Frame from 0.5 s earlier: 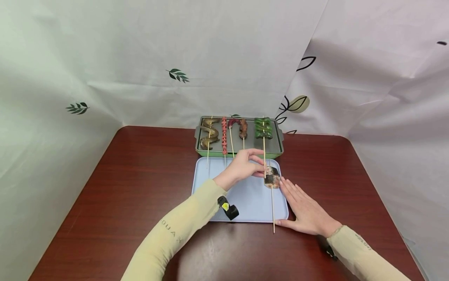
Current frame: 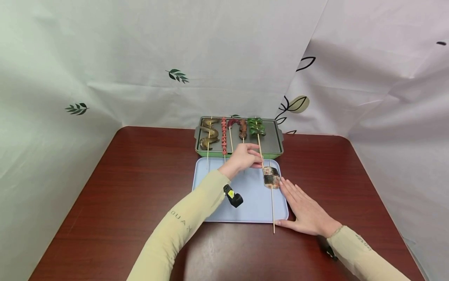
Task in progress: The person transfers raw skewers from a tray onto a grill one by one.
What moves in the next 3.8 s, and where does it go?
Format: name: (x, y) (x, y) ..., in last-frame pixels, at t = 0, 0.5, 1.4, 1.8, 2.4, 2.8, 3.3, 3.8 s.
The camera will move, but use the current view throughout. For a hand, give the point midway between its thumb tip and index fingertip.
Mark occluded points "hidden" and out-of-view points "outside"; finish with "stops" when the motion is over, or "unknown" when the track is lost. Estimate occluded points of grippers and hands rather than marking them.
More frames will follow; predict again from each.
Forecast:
left hand: (259, 154) (258, 156) (262, 153) (266, 164) (265, 190) (265, 202) (272, 205) (271, 208)

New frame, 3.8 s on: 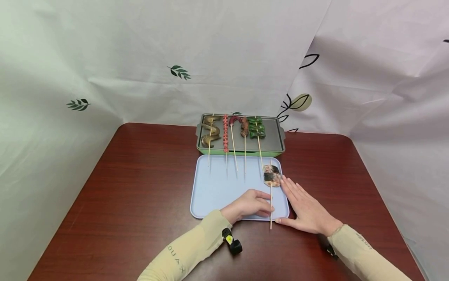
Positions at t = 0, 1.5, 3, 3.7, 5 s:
fish chunk skewer with dark band: (272, 182) (272, 183) (284, 131) (276, 132) (273, 130)
left hand: (272, 206) (270, 215) (286, 164) (279, 154) (279, 137)

